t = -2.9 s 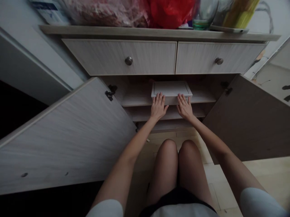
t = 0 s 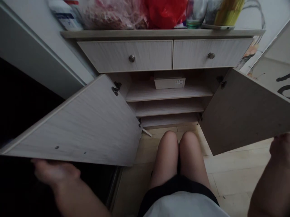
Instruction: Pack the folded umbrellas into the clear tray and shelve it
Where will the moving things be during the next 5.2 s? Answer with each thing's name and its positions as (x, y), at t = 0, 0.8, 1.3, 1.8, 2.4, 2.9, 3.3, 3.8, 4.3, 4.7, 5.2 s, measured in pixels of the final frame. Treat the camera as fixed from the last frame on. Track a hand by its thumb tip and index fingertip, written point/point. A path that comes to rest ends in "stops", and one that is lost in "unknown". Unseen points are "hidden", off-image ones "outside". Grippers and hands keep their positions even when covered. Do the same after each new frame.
left wood-grain cabinet door: (86, 130) (134, 110) (143, 102) (144, 99) stops
right wood-grain cabinet door: (240, 115) (210, 100) (199, 98) stops
left hand: (43, 151)/(60, 136) (140, 128)/(138, 123) (167, 100)/(167, 98) (169, 92)/(169, 91) (170, 89)/(169, 89) (170, 89)/(169, 90) (172, 110)/(171, 106) (153, 95)/(155, 87) (159, 99)/(160, 92) (168, 91)/(166, 89) (169, 92)/(170, 94)
right hand: (284, 125)/(281, 133) (207, 114)/(208, 113) (182, 96)/(183, 97) (176, 89)/(177, 91) (175, 87)/(176, 88) (175, 86)/(176, 87) (176, 105)/(178, 102) (187, 99)/(186, 82) (184, 101)/(186, 88) (177, 90)/(178, 88) (176, 89)/(176, 89)

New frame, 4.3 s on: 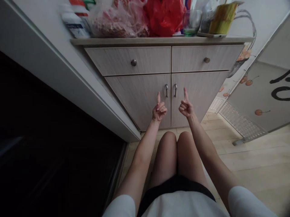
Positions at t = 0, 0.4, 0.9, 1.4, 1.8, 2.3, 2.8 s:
left wood-grain cabinet door: (143, 101) (143, 101) (143, 99) (142, 107) (136, 111) (118, 123) (101, 128)
right wood-grain cabinet door: (196, 98) (196, 98) (196, 97) (199, 103) (210, 103) (221, 114) (237, 116)
left hand: (159, 100)/(159, 94) (167, 93)/(165, 91) (168, 94)/(169, 96) (162, 109)/(163, 110) (145, 125)/(145, 124) (107, 143)/(105, 140) (82, 149)/(83, 146)
right hand: (182, 102)/(184, 89) (175, 91)/(177, 89) (175, 91)/(174, 91) (185, 103)/(184, 103) (208, 117)/(206, 115) (238, 127)/(236, 123) (264, 127)/(259, 126)

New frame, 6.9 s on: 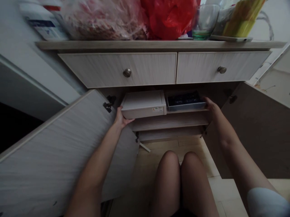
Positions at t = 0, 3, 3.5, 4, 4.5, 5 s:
left wood-grain cabinet door: (77, 154) (77, 154) (77, 154) (100, 144) (140, 121) (142, 113)
right wood-grain cabinet door: (249, 133) (249, 133) (249, 133) (242, 130) (209, 113) (203, 111)
navy folded umbrella: (186, 101) (206, 102) (209, 102) (209, 102) hidden hidden
black folded umbrella: (184, 96) (206, 94) (209, 96) (209, 96) hidden hidden
left hand: (123, 106)/(127, 107) (122, 104)/(121, 106) unknown
right hand: (200, 95)/(198, 99) (203, 92)/(211, 93) unknown

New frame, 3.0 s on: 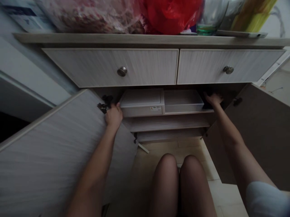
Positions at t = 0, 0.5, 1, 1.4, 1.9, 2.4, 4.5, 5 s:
left wood-grain cabinet door: (70, 157) (70, 157) (95, 146) (138, 122) (141, 114) (140, 114) (137, 127) (137, 127)
right wood-grain cabinet door: (254, 136) (254, 136) (246, 135) (211, 116) (205, 113) hidden (215, 126) (215, 126)

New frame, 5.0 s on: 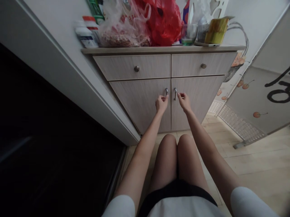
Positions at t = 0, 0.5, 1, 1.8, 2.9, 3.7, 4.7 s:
left wood-grain cabinet door: (144, 104) (145, 104) (145, 108) (134, 122) (104, 131) (95, 129) (95, 129)
right wood-grain cabinet door: (194, 101) (194, 101) (197, 105) (209, 109) hidden (238, 114) (238, 114)
left hand: (167, 94)/(166, 100) (168, 95)/(168, 96) (164, 107)/(164, 107) (133, 133)/(133, 133) (82, 151)/(76, 157) (127, 110)/(127, 107) unknown
right hand: (179, 91)/(177, 96) (174, 94)/(174, 95) (181, 102)/(181, 103) (210, 119)/(208, 119) unknown

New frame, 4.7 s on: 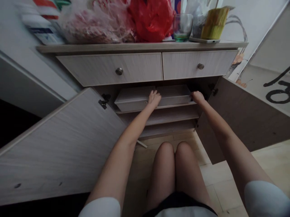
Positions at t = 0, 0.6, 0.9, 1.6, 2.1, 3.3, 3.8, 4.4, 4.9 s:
clear plastic tray: (173, 95) (178, 107) (175, 130) (174, 144) stops
navy folded umbrella: (197, 98) (197, 98) (197, 98) (197, 98) (190, 94) (182, 116) (173, 137) (169, 136) (173, 134)
right hand: (191, 96)/(190, 97) (203, 113)/(201, 115) (203, 140)/(202, 141) (200, 156)/(198, 155) (192, 97)/(194, 94) (193, 121)/(189, 114) (187, 137)/(179, 133) (182, 133)/(178, 129) (195, 100)/(197, 96)

